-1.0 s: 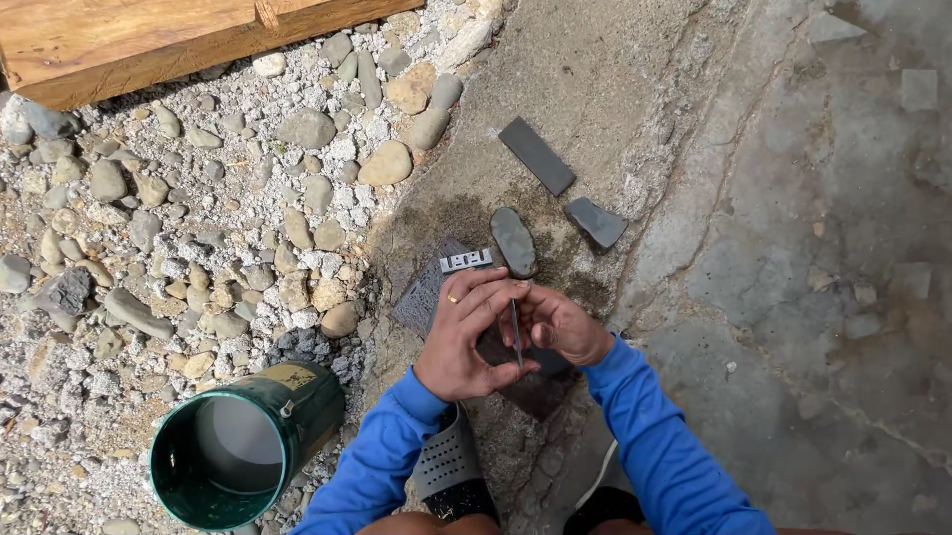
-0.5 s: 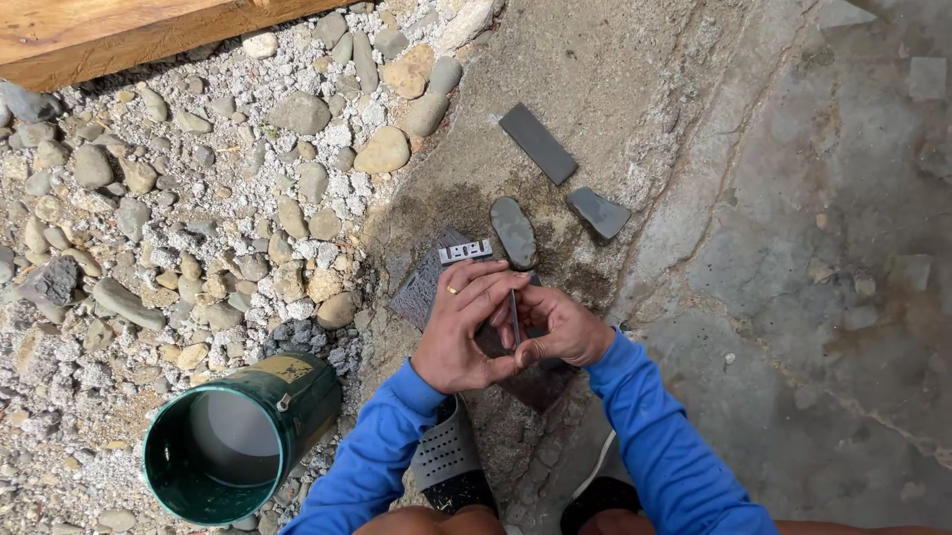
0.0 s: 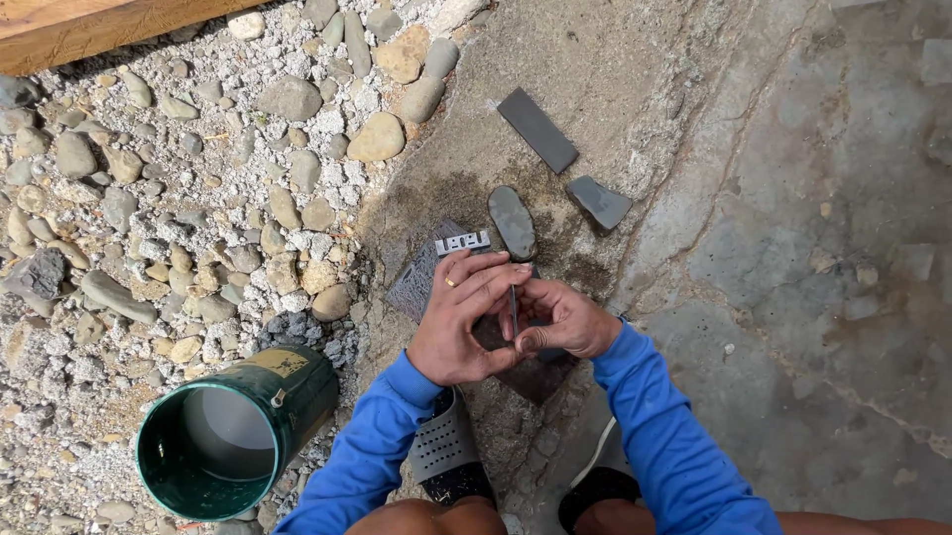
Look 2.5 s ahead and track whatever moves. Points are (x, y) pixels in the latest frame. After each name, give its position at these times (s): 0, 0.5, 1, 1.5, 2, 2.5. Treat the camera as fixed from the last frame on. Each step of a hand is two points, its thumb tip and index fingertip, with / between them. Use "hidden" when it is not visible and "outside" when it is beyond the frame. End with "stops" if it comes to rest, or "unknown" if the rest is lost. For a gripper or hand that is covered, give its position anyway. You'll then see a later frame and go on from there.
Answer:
slotted metal planer blade: (513, 312) (549, 329) (573, 318) (575, 346) (577, 312) (572, 361)
left hand: (522, 348)/(523, 273) (542, 378)/(534, 338) (545, 359)/(556, 338) (544, 376)/(555, 360) (549, 343)/(554, 331) (544, 386)/(549, 373)
right hand: (522, 345)/(506, 319) (542, 344)/(559, 314) (569, 324)/(597, 310) (568, 350)/(601, 342) (569, 319)/(598, 309) (566, 356)/(594, 345)

